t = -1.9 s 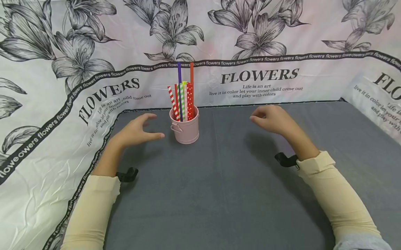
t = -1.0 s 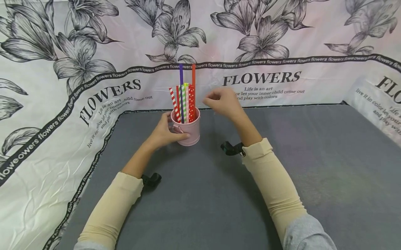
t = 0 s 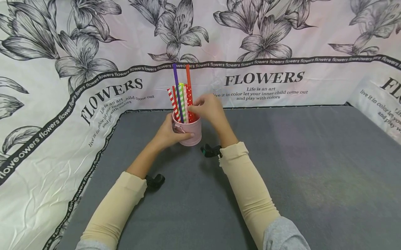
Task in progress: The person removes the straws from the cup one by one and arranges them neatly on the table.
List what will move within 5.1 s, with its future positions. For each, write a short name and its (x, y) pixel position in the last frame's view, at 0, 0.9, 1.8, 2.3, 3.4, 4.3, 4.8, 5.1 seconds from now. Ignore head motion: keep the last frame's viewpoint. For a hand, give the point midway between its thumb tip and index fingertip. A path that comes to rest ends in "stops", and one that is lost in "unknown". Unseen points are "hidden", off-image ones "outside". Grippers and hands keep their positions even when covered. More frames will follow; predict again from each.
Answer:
red straw with small white stars: (190, 104) (186, 104) (196, 96) (206, 83) (222, 90) (227, 107) (227, 113) (226, 115)
right hand: (194, 109) (193, 119) (198, 105) (206, 89) (224, 89) (228, 102) (227, 108) (227, 111)

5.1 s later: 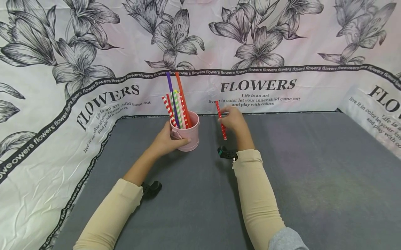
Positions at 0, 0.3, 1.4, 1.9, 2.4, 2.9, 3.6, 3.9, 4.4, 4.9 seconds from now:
red straw with small white stars: (221, 121) (221, 124) (220, 131) (218, 132) stops
right hand: (222, 117) (222, 120) (221, 128) (221, 128) (220, 129) (219, 113) (189, 109) (182, 112) (176, 118) (176, 122)

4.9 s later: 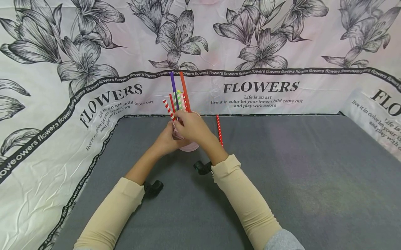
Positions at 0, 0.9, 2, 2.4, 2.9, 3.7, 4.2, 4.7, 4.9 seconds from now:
red and white striped straw: (171, 113) (172, 112) (172, 107) (174, 104) (183, 99) (215, 84) (228, 90) (235, 104) (235, 108)
right hand: (179, 122) (180, 126) (182, 123) (183, 119) (184, 111) (214, 87) (229, 92) (237, 102) (237, 105)

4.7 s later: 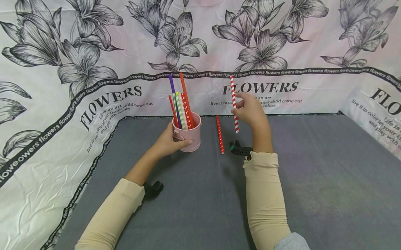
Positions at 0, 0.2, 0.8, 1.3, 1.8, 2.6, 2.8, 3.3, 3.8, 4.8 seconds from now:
red and white striped straw: (234, 105) (235, 109) (234, 121) (233, 129) (232, 133) stops
right hand: (237, 102) (236, 106) (236, 118) (235, 126) (233, 129) (235, 130) (235, 130) (221, 114) (195, 109) (183, 119)

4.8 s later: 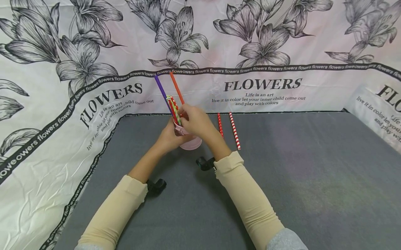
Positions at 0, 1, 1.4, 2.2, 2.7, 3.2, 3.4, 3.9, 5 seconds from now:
red straw with white hearts: hidden (180, 114) (182, 114) (199, 102) (203, 97) (207, 86) (208, 87) (223, 91) (248, 108)
right hand: (184, 117) (185, 120) (189, 121) (199, 102) (202, 96) (210, 79) (210, 81) (225, 86) (249, 103)

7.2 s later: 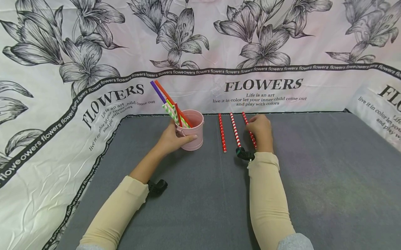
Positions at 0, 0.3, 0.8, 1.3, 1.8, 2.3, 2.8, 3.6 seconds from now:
right hand: (251, 125) (250, 121) (239, 105) (212, 101) (184, 116) (185, 118) (186, 119) (187, 121)

